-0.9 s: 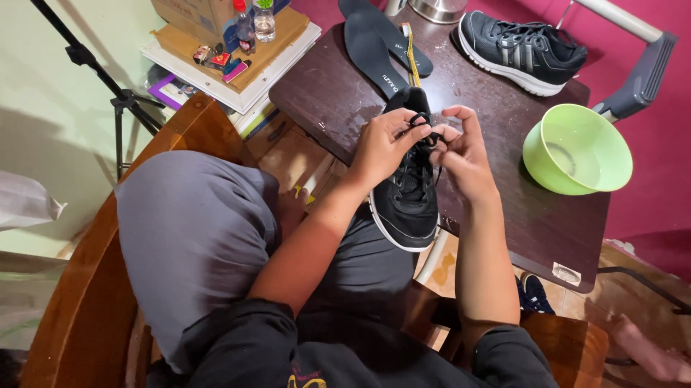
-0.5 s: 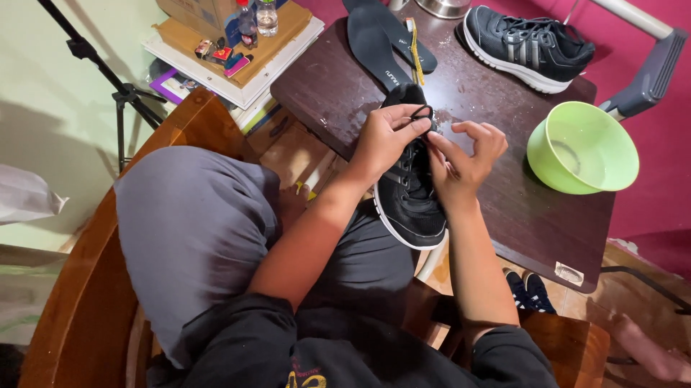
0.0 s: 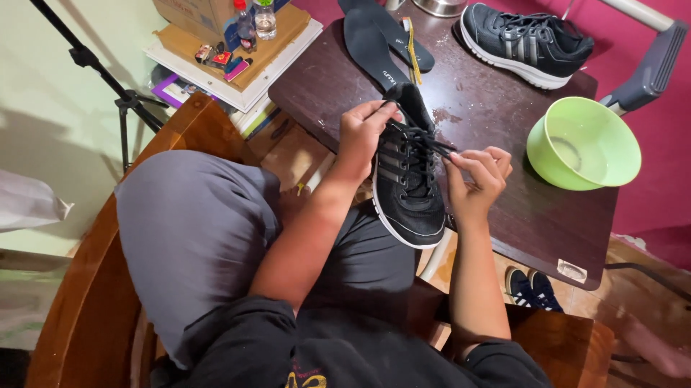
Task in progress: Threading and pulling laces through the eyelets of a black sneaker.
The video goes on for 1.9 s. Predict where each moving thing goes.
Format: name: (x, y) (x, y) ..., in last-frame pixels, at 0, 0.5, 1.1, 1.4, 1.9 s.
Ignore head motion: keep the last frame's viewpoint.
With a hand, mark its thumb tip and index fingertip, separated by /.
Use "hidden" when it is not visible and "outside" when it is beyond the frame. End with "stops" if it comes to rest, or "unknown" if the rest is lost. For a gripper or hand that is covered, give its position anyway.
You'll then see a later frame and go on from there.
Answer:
left hand: (396, 107)/(401, 108) (376, 139)/(385, 125) (411, 152)/(396, 153) (408, 136)/(389, 157) (395, 135)/(375, 153)
right hand: (446, 154)/(450, 156) (446, 172)/(454, 154) (458, 156)/(448, 159) (448, 129)/(457, 157) (454, 125)/(468, 156)

